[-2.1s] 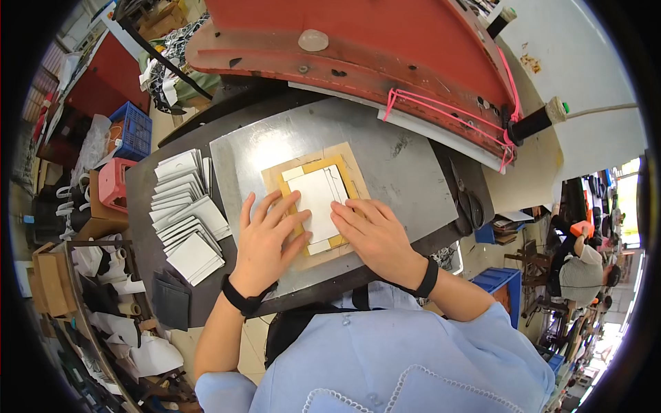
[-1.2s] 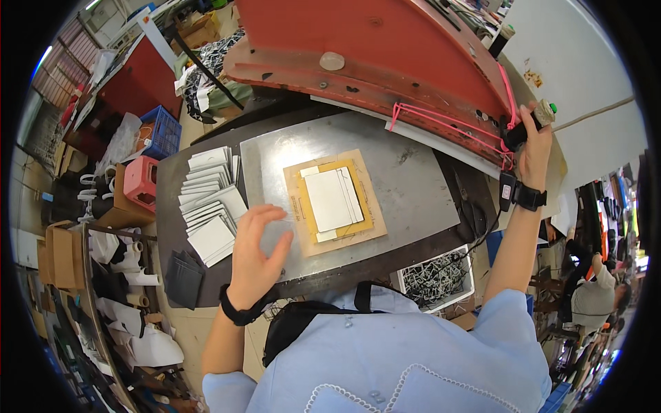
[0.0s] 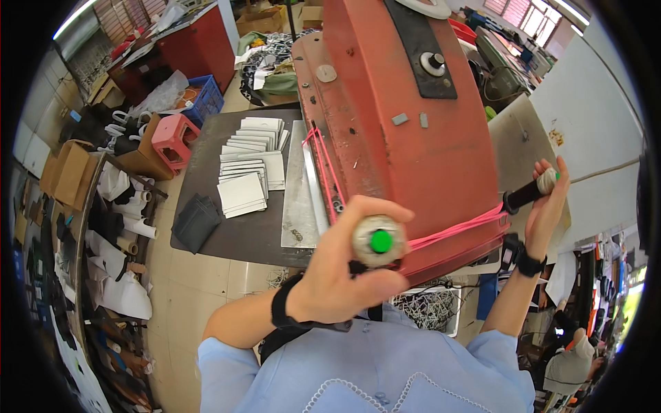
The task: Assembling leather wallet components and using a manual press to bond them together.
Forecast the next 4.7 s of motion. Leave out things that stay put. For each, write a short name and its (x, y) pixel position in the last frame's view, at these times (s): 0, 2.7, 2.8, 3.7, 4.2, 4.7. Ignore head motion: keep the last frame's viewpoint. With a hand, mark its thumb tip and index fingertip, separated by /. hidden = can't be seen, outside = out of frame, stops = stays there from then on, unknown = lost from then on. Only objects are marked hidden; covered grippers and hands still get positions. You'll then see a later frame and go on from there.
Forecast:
red press swing head: (393, 129) (448, 96) stops
left hand: (408, 282)/(401, 212) (441, 240)/(456, 235) (438, 234)/(448, 228) (443, 191)/(437, 180) (445, 188)/(442, 174) (446, 188)/(447, 176)
right hand: (565, 176)/(554, 156) (535, 226)/(532, 218) (526, 229)/(524, 221) (500, 188)/(497, 184) (504, 201)/(500, 198) (504, 206)/(501, 203)

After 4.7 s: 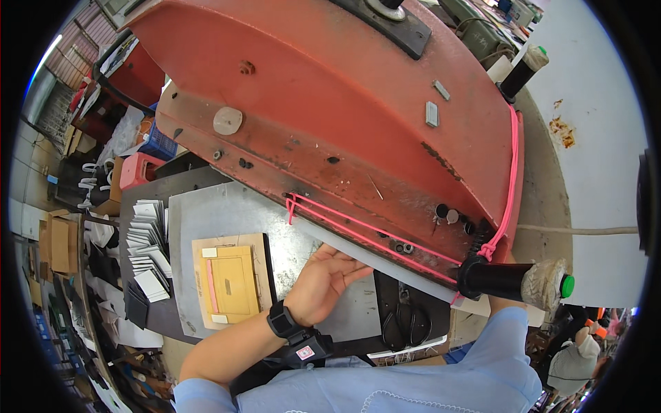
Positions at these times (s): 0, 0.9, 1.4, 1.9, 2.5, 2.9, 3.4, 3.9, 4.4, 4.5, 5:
black and white leather card wallet: hidden hidden (407, 343) (276, 325) (192, 277) (206, 299) (209, 350) (212, 328) (210, 320) (208, 318) (198, 318)
thin leather trim strip: hidden hidden (438, 348) (290, 353) (207, 356) (386, 378) hidden hidden hidden hidden hidden
left hand: (353, 262)/(360, 237) (363, 280)/(370, 257) (409, 347)/(411, 328) (263, 336)/(261, 316) (158, 315)/(167, 287) (179, 310)/(188, 295) (200, 353)/(199, 352) (195, 339)/(197, 316) (183, 331)/(183, 316) (180, 326)/(179, 311) (170, 324)/(167, 303)
right hand: (476, 241)/(471, 236) (469, 248)/(464, 246) (436, 349)/(427, 343) (315, 371)/(313, 365) (235, 386)/(226, 375) (380, 392)/(384, 385) (276, 377)/(269, 359) (222, 358)/(220, 344) (221, 337)/(221, 328) (221, 337)/(220, 327) (209, 334)/(209, 313)

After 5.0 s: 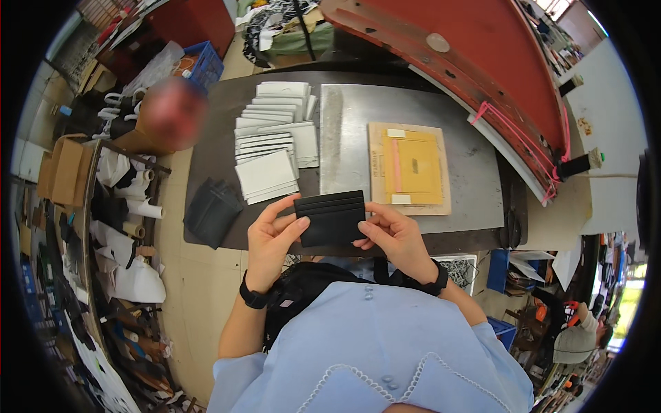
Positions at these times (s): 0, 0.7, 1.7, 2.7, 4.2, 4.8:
black and white leather card wallet: (330, 219) (214, 210) stops
black and white leather card wallet: (266, 177) (266, 177) (288, 206) (412, 168) stops
left hand: (303, 221)/(298, 195) (216, 233)/(183, 215) (275, 214)/(271, 194) (387, 189)/(393, 164) stops
right hand: (365, 228)/(360, 206) (309, 222)/(300, 198) (296, 203)/(299, 186) (427, 181)/(430, 166) stops

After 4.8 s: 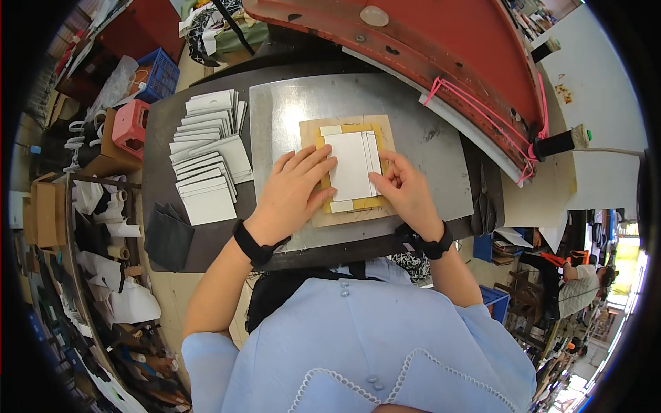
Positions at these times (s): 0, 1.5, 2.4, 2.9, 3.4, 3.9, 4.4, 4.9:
red press swing head: (439, 33) (439, 33) (439, 33) (441, 26) (418, 75) (373, 93) (363, 99) (367, 94)
left hand: (329, 192)/(332, 161) (341, 187)/(351, 158) (331, 175)/(331, 132) (324, 266)/(332, 251) (422, 321)/(456, 269) (261, 368)/(316, 300) (257, 323)/(287, 281) (290, 392)/(310, 282)
right hand: (373, 178)/(378, 157) (363, 185)/(364, 150) (552, 144)/(567, 142) (542, 147)/(555, 136) (551, 222)/(560, 194) (589, 185)/(571, 146) (569, 190)/(548, 184) (583, 178)/(560, 158)

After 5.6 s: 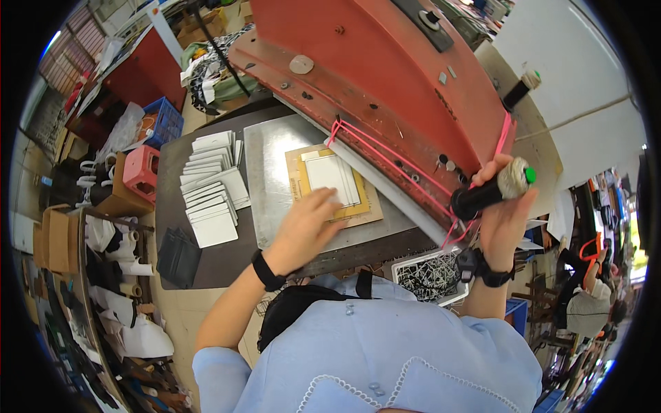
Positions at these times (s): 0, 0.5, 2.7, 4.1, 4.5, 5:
red press swing head: (387, 77) (390, 50) stops
black and white leather card wallet: (333, 181) (332, 180) (181, 259) stops
black and white leather card wallet: (214, 228) (214, 228) (221, 224) (330, 251) (335, 187) (335, 185)
left hand: (342, 228)/(342, 208) (327, 211)/(330, 196) (218, 241)/(203, 214) (315, 226)/(312, 199) (306, 207)/(304, 190) (313, 208)/(314, 185)
right hand: (540, 189)/(495, 155) (444, 177)/(446, 156) (397, 252)/(394, 236) (353, 240)/(351, 237) (351, 178)/(351, 174) (351, 178)/(353, 171)

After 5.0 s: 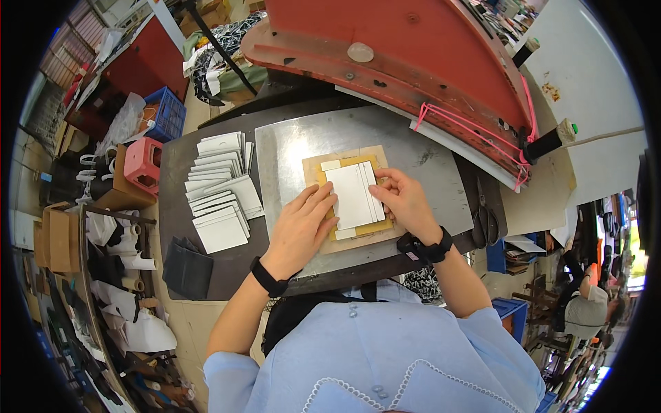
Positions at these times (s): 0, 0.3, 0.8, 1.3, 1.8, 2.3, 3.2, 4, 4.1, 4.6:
left hand: (333, 221)/(334, 197) (331, 215)/(333, 192) (337, 218)/(334, 191) (338, 226)/(333, 193) (342, 224)/(342, 195) (334, 217)/(341, 196) (335, 220)/(345, 196) (345, 217)/(344, 200) (344, 218)/(345, 199) (332, 215)/(329, 184)
right hand: (373, 189)/(373, 179) (373, 188)/(373, 178) (374, 187)/(376, 177) (374, 191)/(375, 175) (373, 193)/(372, 189) (368, 190)/(367, 184) (376, 208)/(375, 199) (369, 215)/(366, 197) (374, 228)/(370, 211) (536, 140)/(552, 137)

